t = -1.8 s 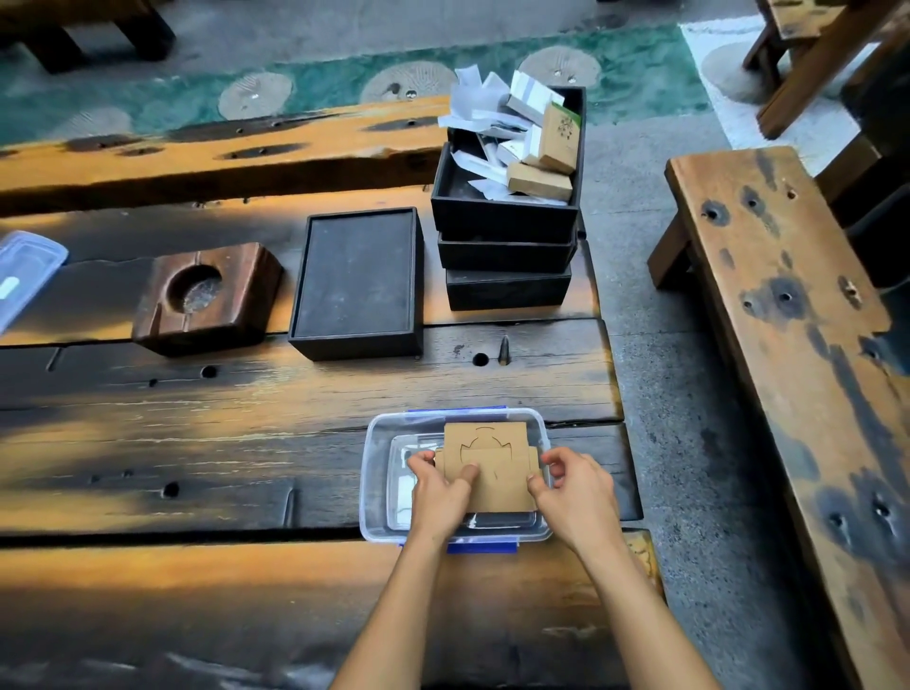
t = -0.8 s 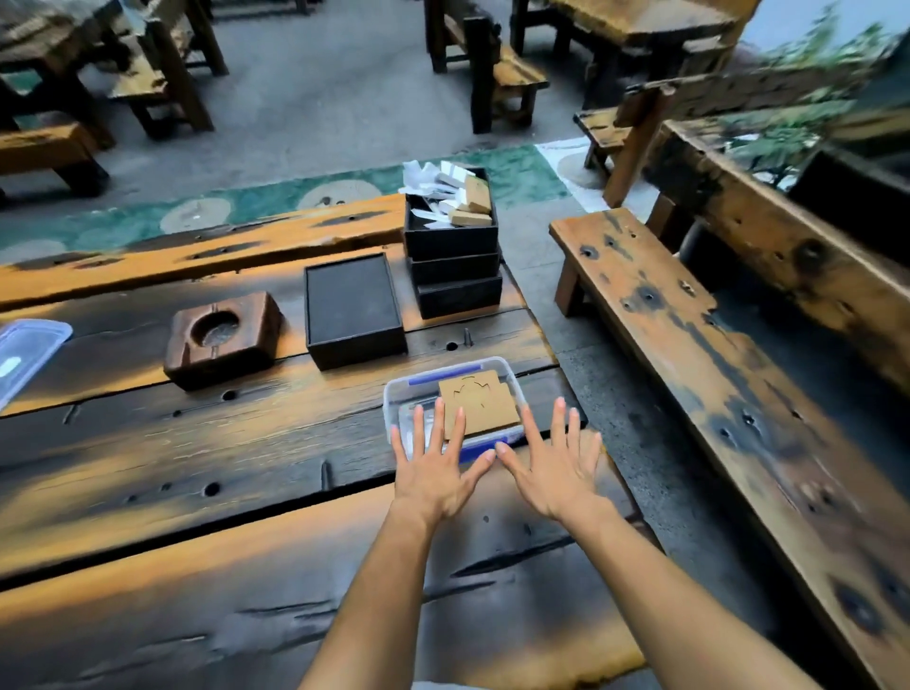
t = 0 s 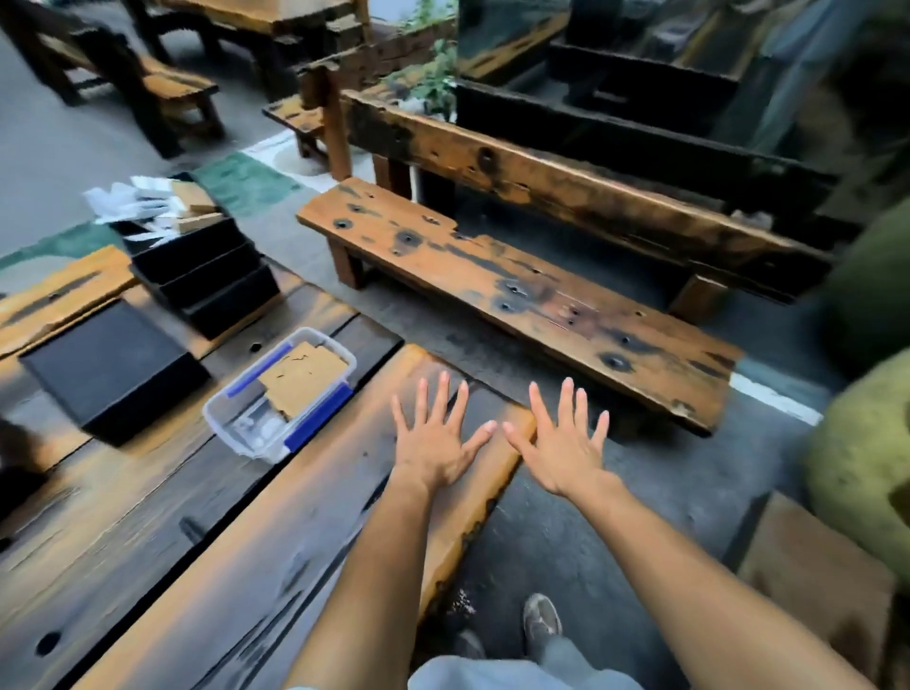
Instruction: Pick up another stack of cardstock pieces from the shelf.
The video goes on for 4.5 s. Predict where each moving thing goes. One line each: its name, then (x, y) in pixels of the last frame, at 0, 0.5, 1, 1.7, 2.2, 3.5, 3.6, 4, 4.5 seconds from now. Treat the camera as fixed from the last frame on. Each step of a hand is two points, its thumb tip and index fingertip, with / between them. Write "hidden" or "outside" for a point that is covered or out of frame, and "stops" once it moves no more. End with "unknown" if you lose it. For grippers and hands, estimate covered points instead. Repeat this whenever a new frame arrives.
left hand: (491, 422)/(462, 382) (663, 462)/(635, 407) outside/(908, 532) outside outside unknown
right hand: (508, 423)/(537, 386) (685, 470)/(726, 445) outside outside outside unknown

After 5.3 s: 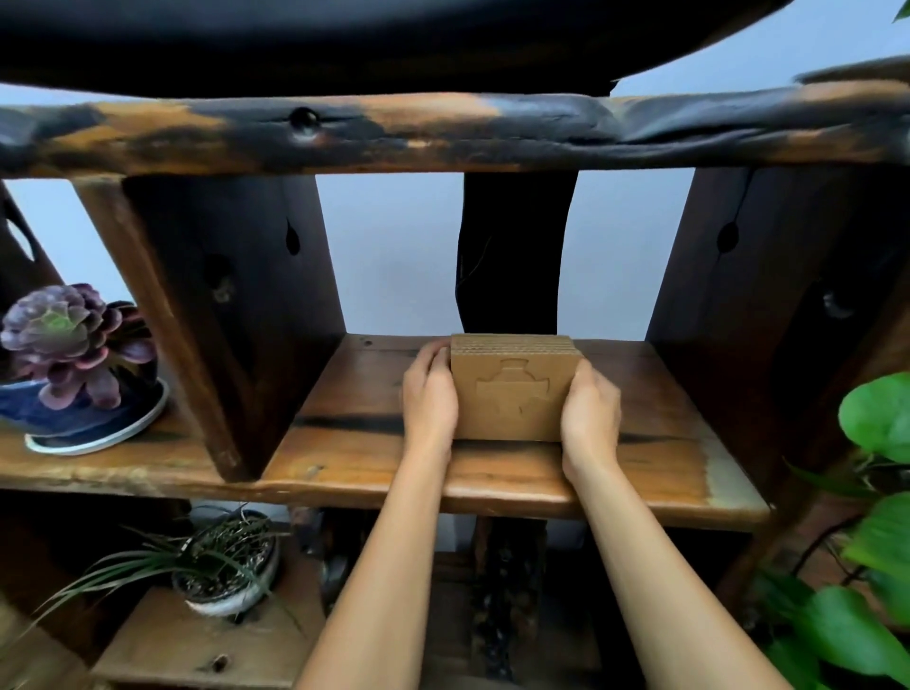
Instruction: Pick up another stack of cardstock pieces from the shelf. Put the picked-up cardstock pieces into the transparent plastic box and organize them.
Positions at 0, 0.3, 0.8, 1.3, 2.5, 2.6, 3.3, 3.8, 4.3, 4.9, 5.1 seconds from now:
stack of brown die-cut cardstock: (512, 388) (513, 388) (517, 394) (531, 399) outside outside outside hidden hidden hidden hidden
left hand: (439, 349)/(465, 342) (439, 340)/(461, 340) (445, 355)/(484, 362) (524, 392)/(489, 382) outside outside outside unknown
right hand: (582, 353)/(546, 363) (590, 356)/(554, 362) (534, 387)/(537, 370) (538, 414)/(555, 382) outside outside outside unknown

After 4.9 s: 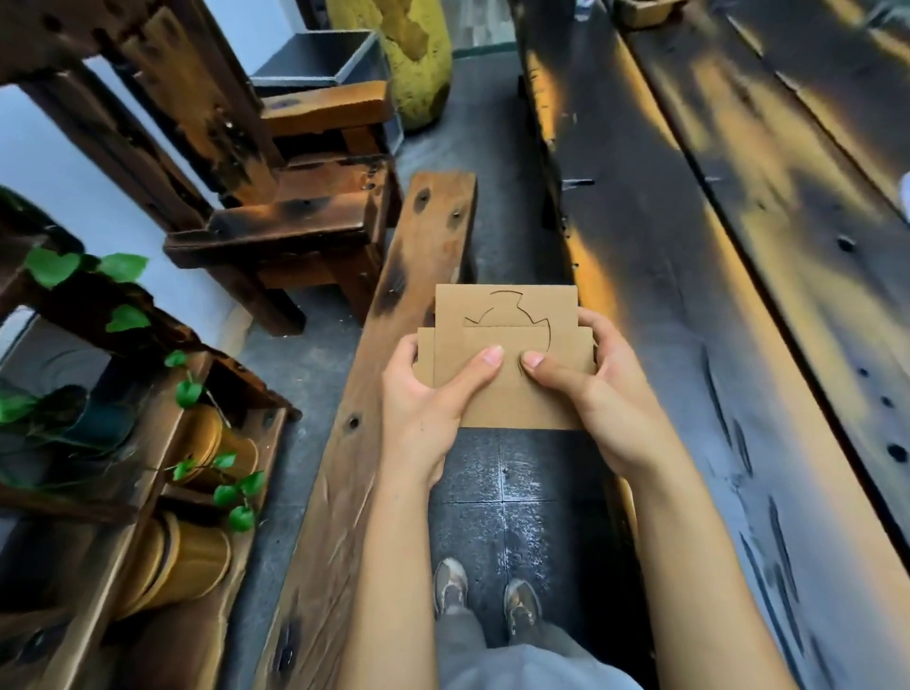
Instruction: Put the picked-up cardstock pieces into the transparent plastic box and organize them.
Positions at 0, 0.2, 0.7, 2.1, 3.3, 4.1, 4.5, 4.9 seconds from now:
stack of brown die-cut cardstock: (505, 356) (557, 351) (649, 328) outside outside outside outside outside
left hand: (496, 354)/(458, 335) (549, 347)/(513, 328) (644, 320)/(615, 300) outside outside outside outside outside
right hand: (523, 365)/(546, 318) (571, 363)/(602, 321) (669, 339)/(710, 317) outside outside outside outside outside

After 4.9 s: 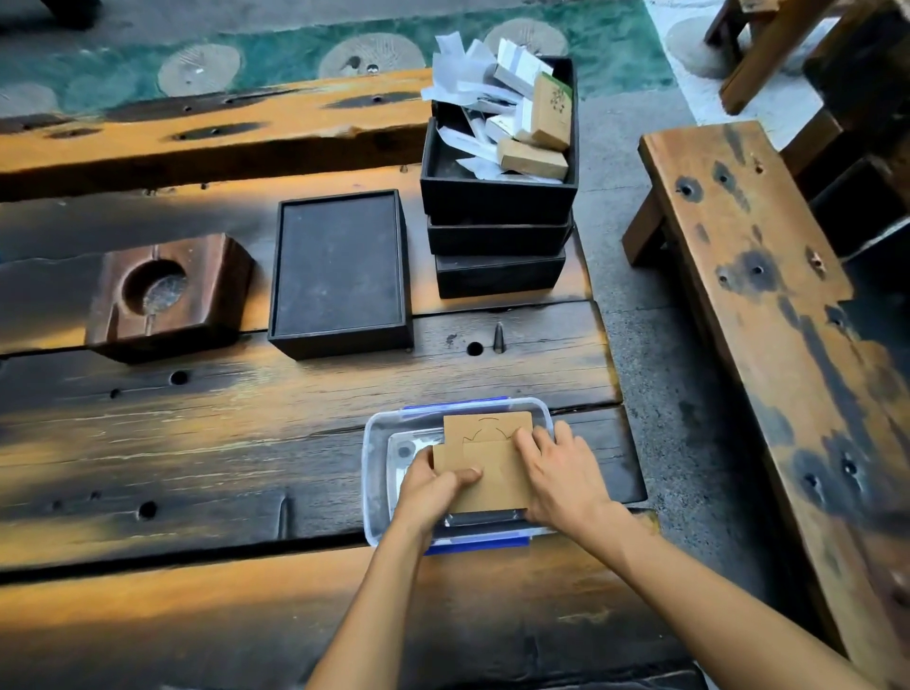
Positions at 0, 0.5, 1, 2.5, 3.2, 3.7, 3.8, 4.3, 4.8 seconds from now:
stack of brown die-cut cardstock: (486, 461) (484, 461) (460, 466) (464, 464) (451, 470) (458, 482) (456, 479) (465, 461) (450, 481)
left hand: (478, 474)/(458, 454) (483, 469)/(457, 458) (451, 502)/(420, 434) (447, 504)/(421, 423) (427, 508)/(405, 448) (441, 503)/(419, 451) (440, 505)/(417, 457) (454, 512)/(404, 426) (438, 490)/(416, 473)
right hand: (526, 515)/(526, 447) (506, 524)/(512, 444) (474, 511)/(487, 417) (466, 485)/(486, 418) (465, 486)/(476, 425) (478, 503)/(482, 441) (478, 502)/(480, 441) (507, 516)/(479, 418) (511, 475)/(526, 404)

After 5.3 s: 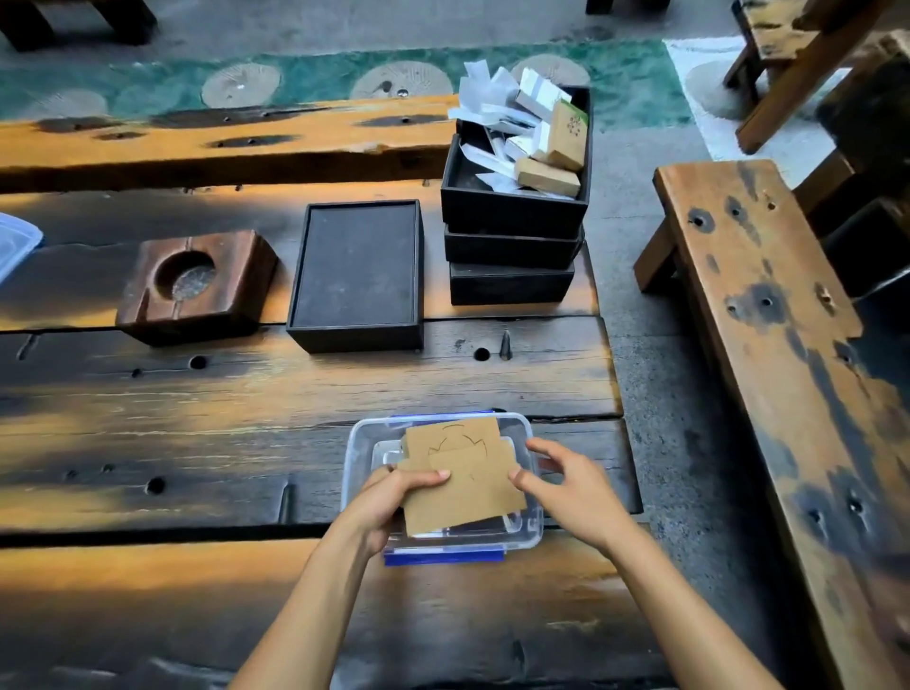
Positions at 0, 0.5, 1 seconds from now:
left hand: (453, 481)/(438, 471) (466, 471)/(440, 452) (463, 472)/(419, 449)
right hand: (510, 470)/(525, 438) (498, 511)/(507, 436) (496, 518)/(500, 458)

